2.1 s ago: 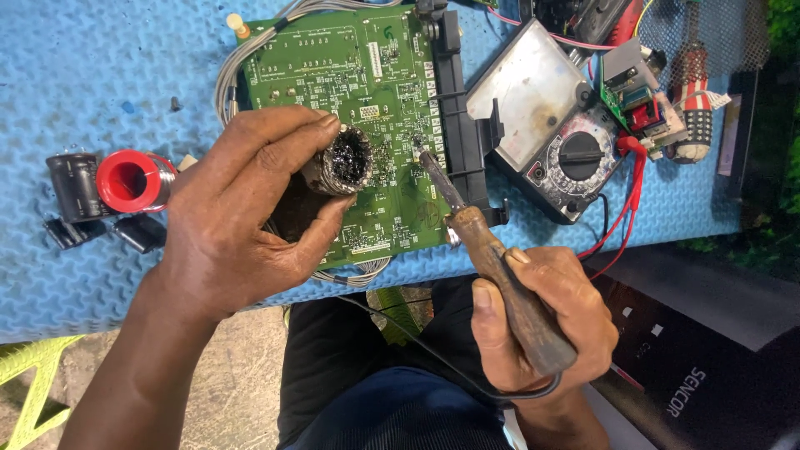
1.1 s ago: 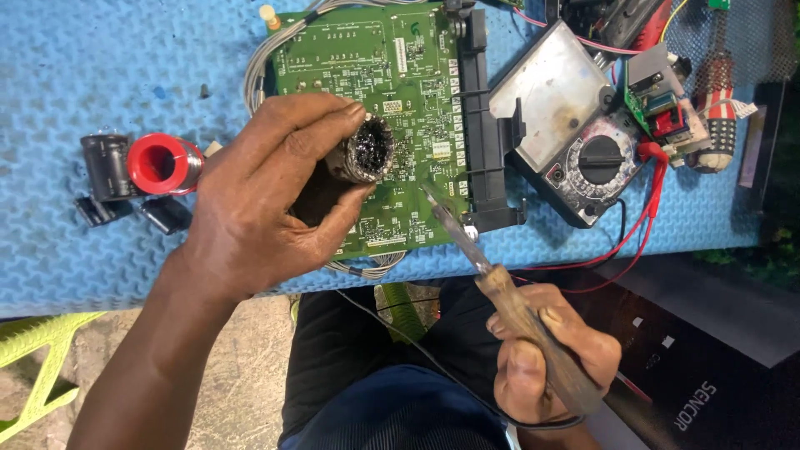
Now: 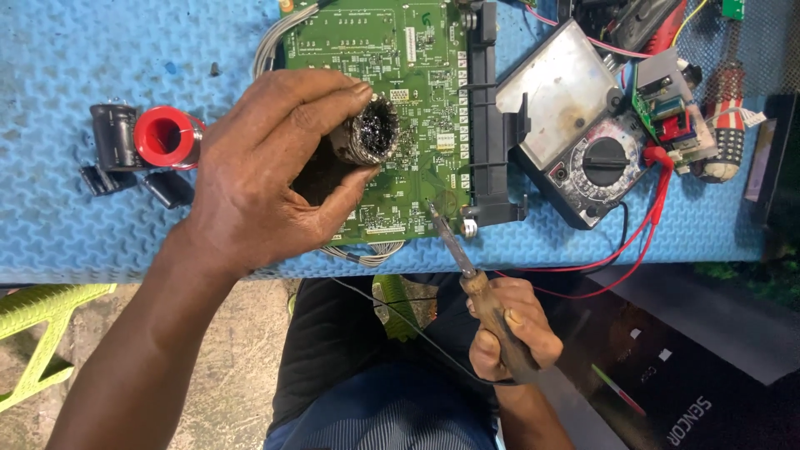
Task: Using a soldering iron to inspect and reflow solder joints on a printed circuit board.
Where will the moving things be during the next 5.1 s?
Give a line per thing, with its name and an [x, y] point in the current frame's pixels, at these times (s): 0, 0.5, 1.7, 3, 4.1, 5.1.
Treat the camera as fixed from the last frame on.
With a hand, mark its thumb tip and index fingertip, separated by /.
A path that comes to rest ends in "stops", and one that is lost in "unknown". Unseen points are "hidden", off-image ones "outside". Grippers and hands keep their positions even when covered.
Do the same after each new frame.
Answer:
wooden-handled soldering iron: [480, 294] [481, 290] [513, 322] [550, 322] [584, 303] [582, 313]
dark cylindrical flux container: [355, 143] [357, 140] [341, 127] [351, 113] stops
left hand: [380, 161]/[362, 95] [380, 159]/[359, 92] [368, 140]/[357, 77] [390, 260]/[372, 250] [484, 290]/[496, 259] [466, 288]/[484, 253]
right hand: [490, 338]/[516, 318] [492, 335]/[515, 312] [519, 371]/[549, 357] [547, 374]/[589, 365] [567, 361]/[609, 352] [562, 371]/[609, 360]

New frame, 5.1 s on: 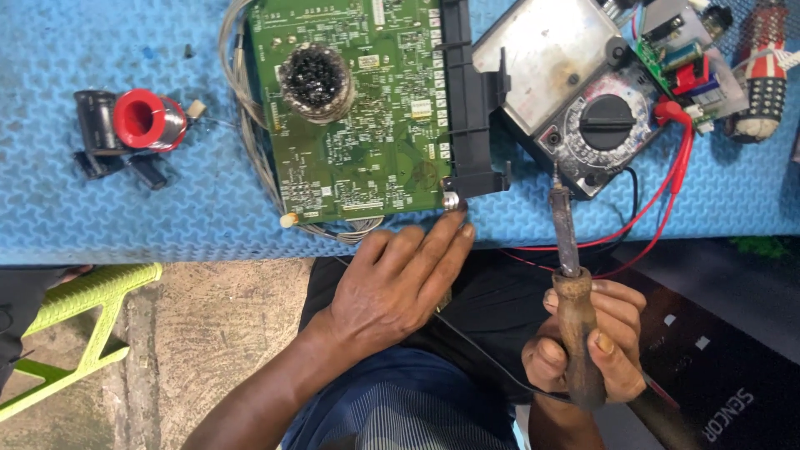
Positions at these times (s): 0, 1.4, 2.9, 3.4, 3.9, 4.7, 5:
wooden-handled soldering iron: [574, 290] [581, 298] [597, 328] [605, 327] [598, 328] [577, 319] [573, 320]
left hand: [450, 266]/[469, 229] [472, 233]/[484, 212] [461, 232]/[466, 217] [461, 228]/[463, 220] [455, 226]/[468, 220] [394, 172]/[412, 134] [394, 156]/[412, 125]
right hand: [551, 354]/[601, 341] [560, 360]/[604, 349] [576, 393]/[619, 385] [583, 390]/[626, 389] [575, 398]/[623, 392] [562, 391]/[608, 382] [558, 390]/[603, 381]

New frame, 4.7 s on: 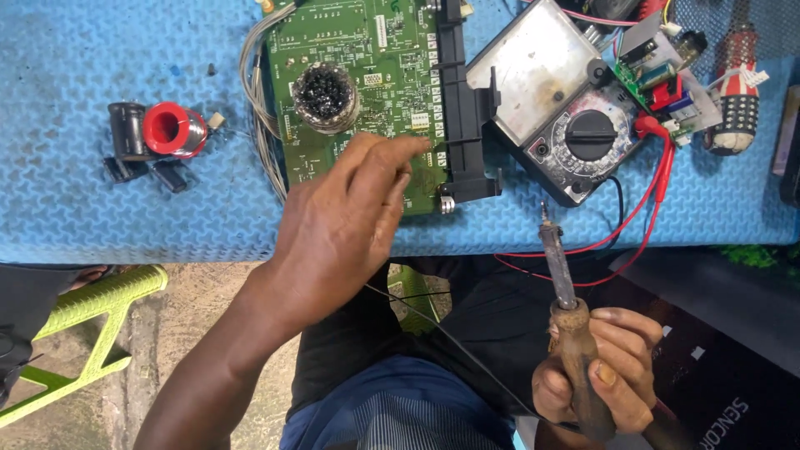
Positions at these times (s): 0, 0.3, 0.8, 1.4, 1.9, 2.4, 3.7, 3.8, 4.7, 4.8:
wooden-handled soldering iron: [571, 320] [568, 321] [559, 325] [557, 325] [549, 327] [547, 325] [508, 320] [505, 318] [497, 315] [495, 313]
left hand: [400, 181]/[417, 145] [401, 166]/[417, 138] [395, 166]/[405, 135] [394, 169]/[401, 126] [392, 171]/[398, 130] [360, 172]/[366, 141] [372, 197]/[378, 151] [374, 193]/[379, 150] [368, 220]/[363, 192] [371, 225]/[363, 203]
right hand: [557, 389]/[600, 378] [554, 389]/[597, 379] [547, 385]/[586, 377] [546, 383]/[585, 380] [540, 387]/[580, 380] [538, 387]/[576, 378] [505, 380]/[535, 366] [501, 378]/[531, 362] [495, 378]/[524, 357] [494, 376]/[527, 355]

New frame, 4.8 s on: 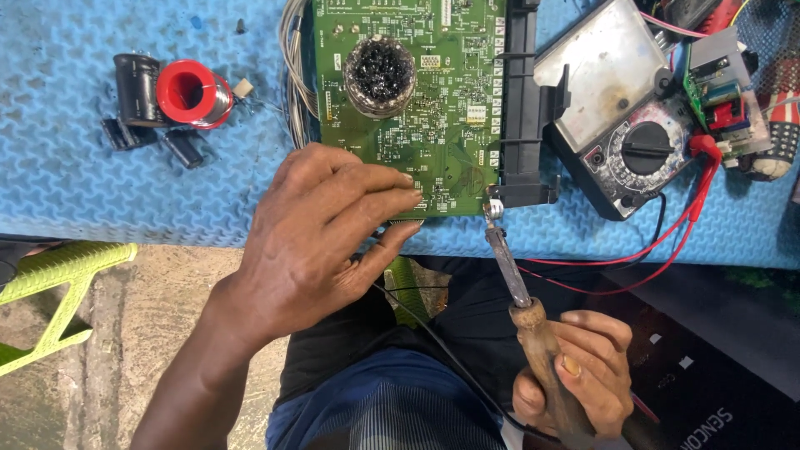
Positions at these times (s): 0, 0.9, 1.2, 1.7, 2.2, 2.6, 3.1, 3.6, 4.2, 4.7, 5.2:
wooden-handled soldering iron: [531, 321] [555, 198] [545, 187] [500, 183] [524, 218] [545, 305] [533, 298] [530, 294] [525, 301] [522, 301] [515, 308]
dark cylindrical flux container: [380, 77] [371, 87] [365, 101] stops
left hand: [418, 221]/[414, 197] [391, 135]/[349, 39] [381, 129]/[350, 49] [379, 133]/[352, 62] [390, 131]/[347, 64] [386, 130]/[350, 62] [391, 134]/[353, 65] [391, 132]/[353, 63] [388, 131]/[356, 64] stops
right hand: [527, 386]/[567, 367] [588, 266]/[615, 202] [573, 246]/[606, 192] [518, 230]/[548, 181] [541, 297]/[588, 233] [571, 371]/[593, 329] [552, 363]/[583, 328] [547, 352]/[573, 320] [538, 356]/[563, 326] [536, 356]/[563, 330] [527, 369]/[553, 337]

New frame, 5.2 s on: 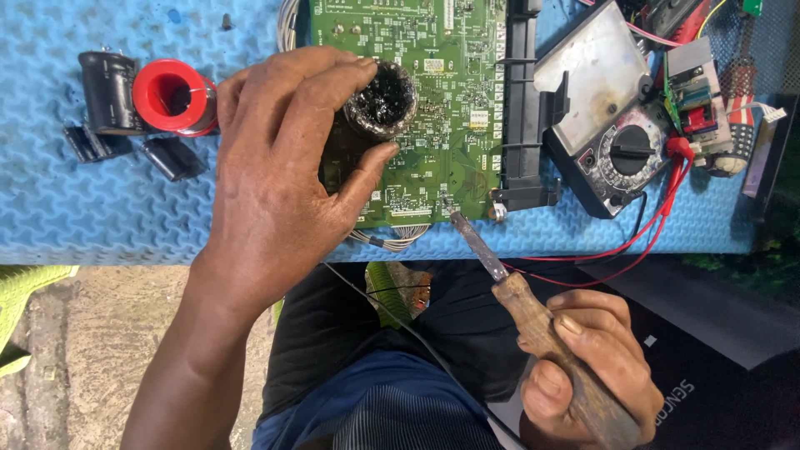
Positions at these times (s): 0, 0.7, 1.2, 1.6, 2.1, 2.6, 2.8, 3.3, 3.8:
wooden-handled soldering iron: [528, 312] [506, 315] [514, 312] [512, 314] [509, 312] [507, 313] [507, 313] [519, 319] [516, 312]
right hand: [546, 373]/[565, 339] [513, 367]/[537, 340] [525, 367]/[551, 341] [519, 371]/[546, 342] [514, 368]/[543, 340] [509, 368]/[538, 341] [513, 371]/[540, 343] [528, 382]/[560, 354] [529, 369]/[560, 345]

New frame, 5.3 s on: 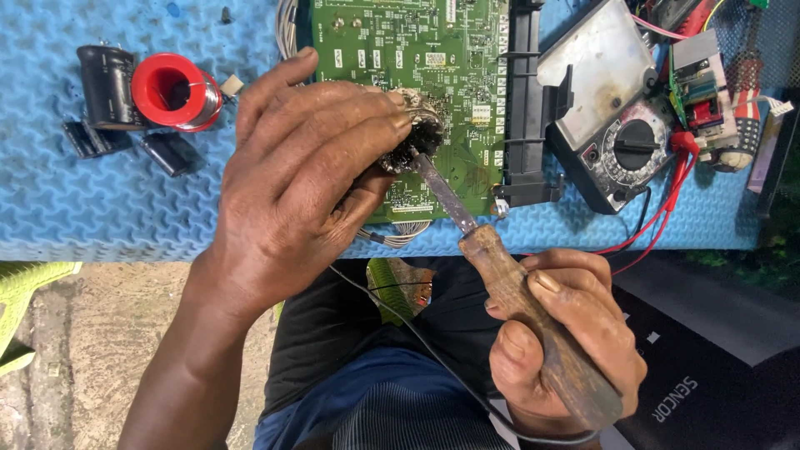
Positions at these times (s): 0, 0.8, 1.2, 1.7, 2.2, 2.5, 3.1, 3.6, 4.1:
wooden-handled soldering iron: [501, 269] [510, 317] [503, 313] [501, 313] [512, 310] [510, 309] [510, 310] [502, 312] [503, 312]
left hand: [390, 154]/[403, 125] [394, 150]/[388, 109] stops
right hand: [509, 331]/[535, 291] [519, 375]/[551, 349] [506, 366]/[543, 348] [505, 366]/[540, 347] [519, 363]/[547, 343] [518, 364]/[545, 340] [516, 364]/[545, 341] [507, 368]/[542, 346] [506, 366]/[537, 343]

